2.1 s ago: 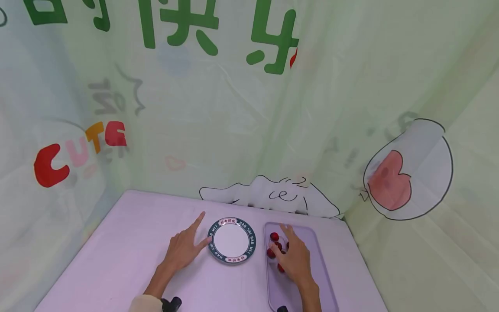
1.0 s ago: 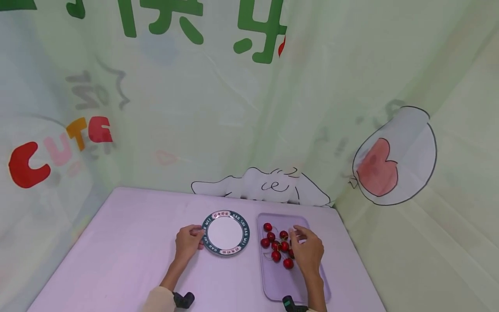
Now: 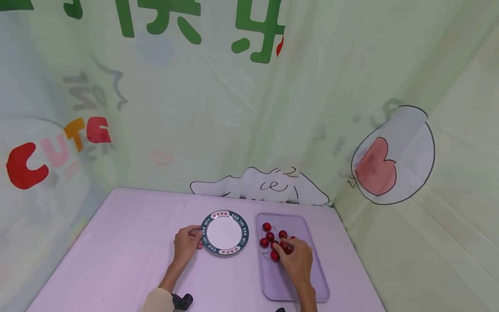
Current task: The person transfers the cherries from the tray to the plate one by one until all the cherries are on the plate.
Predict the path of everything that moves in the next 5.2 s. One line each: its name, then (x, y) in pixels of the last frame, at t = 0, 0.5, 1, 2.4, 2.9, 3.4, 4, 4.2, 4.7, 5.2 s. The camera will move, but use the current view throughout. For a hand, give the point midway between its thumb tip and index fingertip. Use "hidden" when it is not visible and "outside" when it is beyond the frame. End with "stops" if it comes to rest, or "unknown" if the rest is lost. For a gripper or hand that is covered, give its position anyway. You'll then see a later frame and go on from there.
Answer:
pair of red cherries: hidden hidden hidden (287, 253) (286, 252) (284, 249) (278, 246) (276, 245) (272, 242) (266, 242)
right hand: (290, 242) (287, 245) (287, 246) (304, 242) (305, 240) (306, 240) (301, 238) (299, 236) (295, 234) (289, 233)

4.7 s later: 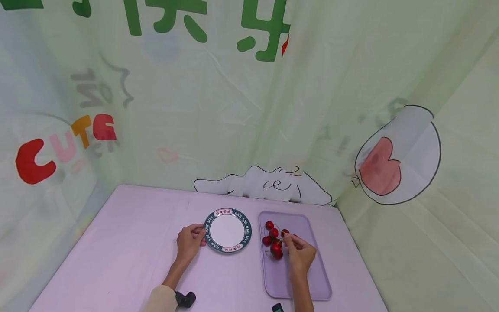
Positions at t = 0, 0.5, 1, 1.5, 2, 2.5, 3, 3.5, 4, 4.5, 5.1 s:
pair of red cherries: (275, 241) (268, 241) (265, 238) (257, 235) (250, 233) (245, 233) (244, 232) stops
right hand: (298, 233) (292, 232) (289, 231) (281, 228) (275, 226) (270, 227) (268, 226) (266, 227) (265, 227) (265, 228) (269, 228)

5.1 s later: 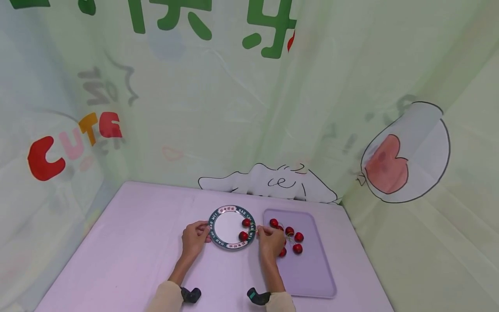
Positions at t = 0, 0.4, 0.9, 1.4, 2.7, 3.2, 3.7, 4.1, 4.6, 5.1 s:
pair of red cherries: (283, 250) (283, 250) (283, 250) (283, 250) (283, 250) (283, 250) (284, 247) (286, 246) (279, 245) (276, 241)
right hand: (273, 225) (279, 221) (294, 222) (291, 231) (282, 248) (285, 246) (289, 243) (292, 241) (298, 237) (299, 237)

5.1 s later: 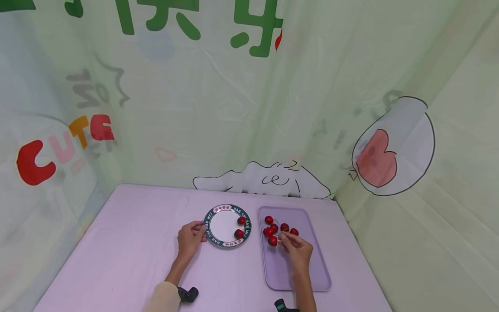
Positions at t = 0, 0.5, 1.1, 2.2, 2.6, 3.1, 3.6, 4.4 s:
pair of red cherries: (271, 237) (263, 233) (248, 228) (235, 221) stops
right hand: (294, 232) (286, 230) (271, 225) (254, 217) (251, 217) (249, 219) (249, 219) (271, 216)

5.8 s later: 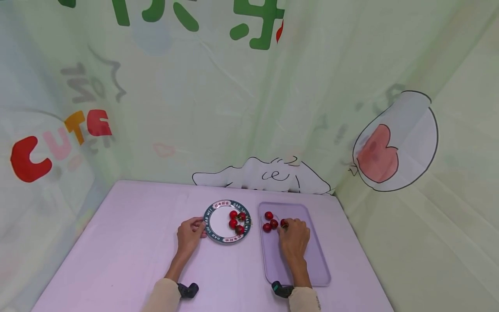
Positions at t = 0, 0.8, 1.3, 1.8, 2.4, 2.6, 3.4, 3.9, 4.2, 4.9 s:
pair of red cherries: hidden hidden hidden hidden (300, 234) (296, 230) (273, 218) (257, 213) (246, 212) (230, 220)
right hand: (293, 224) (298, 224) (314, 222) (325, 224) (323, 226) (320, 224) (296, 215) (280, 209) (270, 207) (255, 214)

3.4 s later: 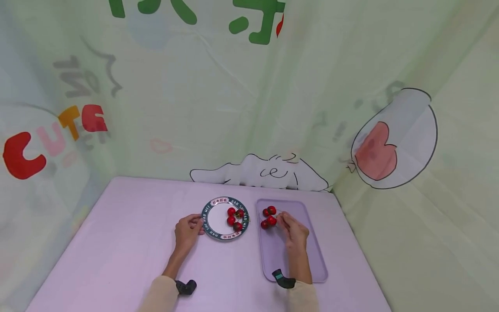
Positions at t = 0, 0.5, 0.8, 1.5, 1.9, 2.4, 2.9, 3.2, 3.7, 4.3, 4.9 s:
pair of red cherries: (271, 216) (255, 211) (245, 209) (228, 217) (224, 221) stops
right hand: (294, 212) (278, 206) (268, 204) (253, 211) (248, 213) (244, 215) (246, 216) (249, 216) (266, 213) (291, 220) (295, 227)

